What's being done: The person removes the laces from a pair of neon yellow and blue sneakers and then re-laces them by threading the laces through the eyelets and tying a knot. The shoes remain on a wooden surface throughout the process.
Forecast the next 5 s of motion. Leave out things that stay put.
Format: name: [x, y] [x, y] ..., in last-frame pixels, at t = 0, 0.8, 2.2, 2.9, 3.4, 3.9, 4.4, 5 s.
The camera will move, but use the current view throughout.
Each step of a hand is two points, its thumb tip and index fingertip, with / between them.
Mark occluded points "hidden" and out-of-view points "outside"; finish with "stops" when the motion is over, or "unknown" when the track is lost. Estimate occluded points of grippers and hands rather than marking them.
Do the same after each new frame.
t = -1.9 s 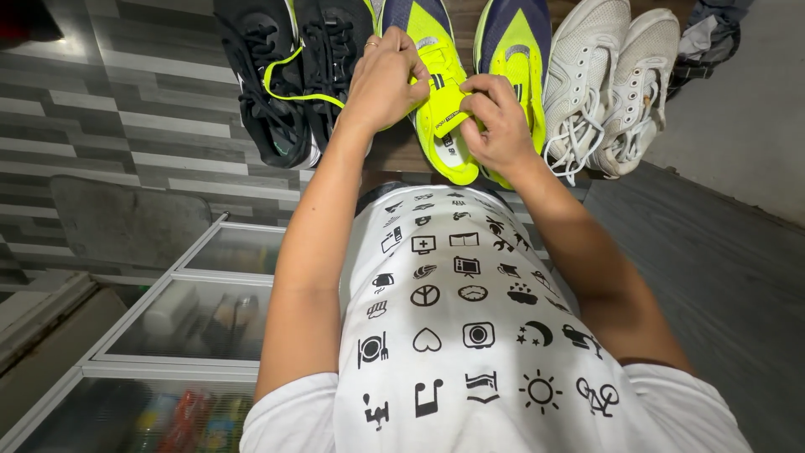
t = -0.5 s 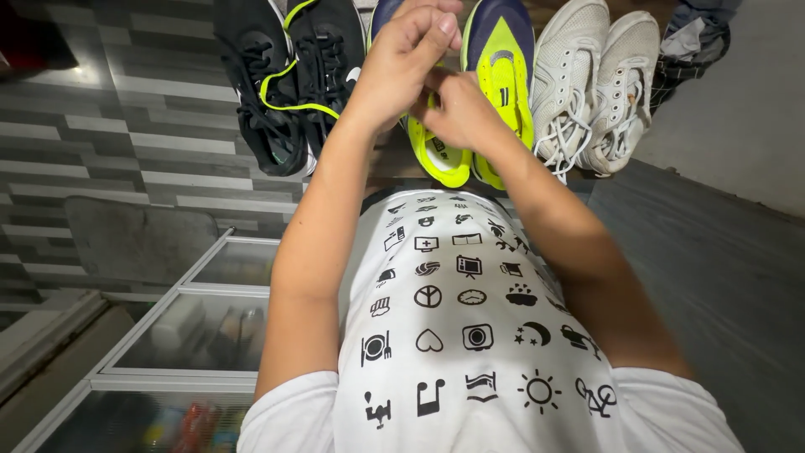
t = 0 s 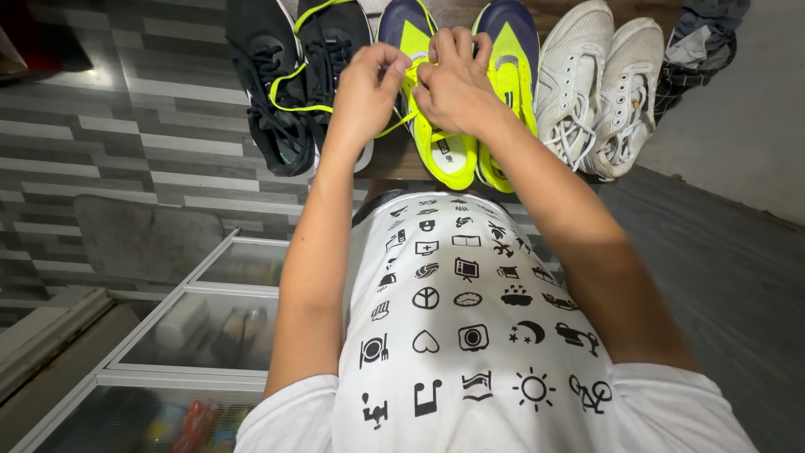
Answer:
neon yellow and blue sneaker: [430, 107] [416, 119] [507, 102] [483, 78] [486, 68] [480, 65] stops
neon yellow shoelace: [410, 73] [446, 92] [526, 72] [490, 59] [485, 52] [484, 52] [482, 51] [477, 55]
left hand: [402, 65]/[401, 60] [433, 95]/[428, 97] [526, 76]/[523, 68] [486, 54]/[487, 52] [485, 66]/[479, 64] [486, 81]/[477, 75] [477, 83]/[464, 80] [468, 77]/[456, 73]
right hand: [419, 94]/[431, 88] [491, 79]/[498, 67] [550, 70]/[556, 73] [495, 130]/[495, 119] [499, 89]/[493, 71] [500, 89]/[489, 72] stops

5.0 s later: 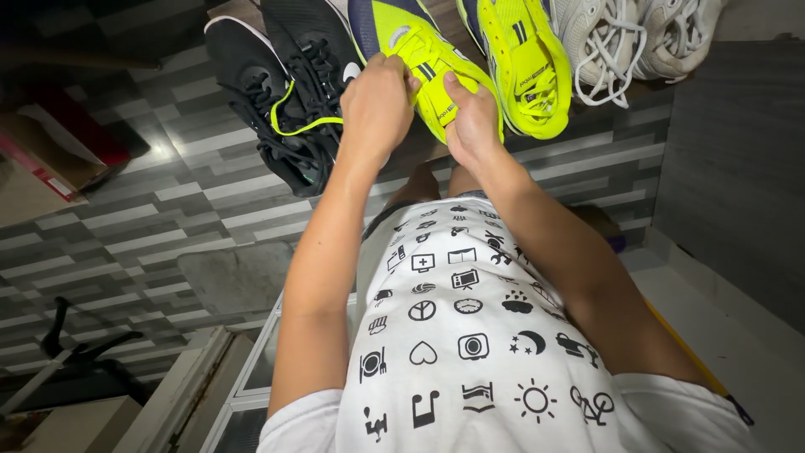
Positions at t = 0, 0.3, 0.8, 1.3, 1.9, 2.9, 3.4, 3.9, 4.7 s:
neon yellow shoelace: [414, 54] [416, 53] [417, 53] [417, 52] [411, 54] [416, 54] [437, 54] [415, 49] [412, 50]
left hand: [413, 80]/[401, 80] [414, 79]/[398, 74] [420, 68]/[408, 72] [418, 68]/[409, 69] [414, 64]/[408, 66] [396, 59]/[399, 44] [393, 62]/[397, 47] [423, 96]/[386, 31] [406, 84]/[397, 88]
right hand: [450, 74]/[440, 60] [448, 73]/[437, 62] [443, 74]/[432, 58] [447, 85]/[450, 71] [434, 68]/[440, 60] [431, 63]/[439, 36] outside [447, 57]/[458, 39] [446, 56]/[457, 42]

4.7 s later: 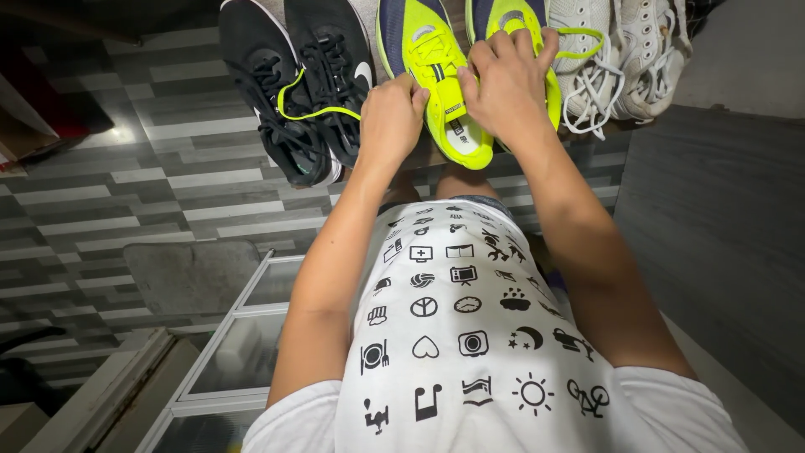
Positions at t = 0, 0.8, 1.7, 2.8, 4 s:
neon yellow and blue sneaker: [436, 74] [448, 91] [455, 71] [451, 71] [450, 63]
neon yellow shoelace: [434, 60] [463, 68] [467, 84] [458, 69] [461, 68]
left hand: [423, 91]/[413, 94] [464, 89]/[467, 51] [439, 84]/[431, 75] [429, 81]/[430, 73] [464, 79]/[460, 82]
right hand: [465, 71]/[476, 61] [473, 65]/[484, 78] [632, 30]/[632, 32] [480, 88]/[482, 69] [487, 78]/[483, 70]

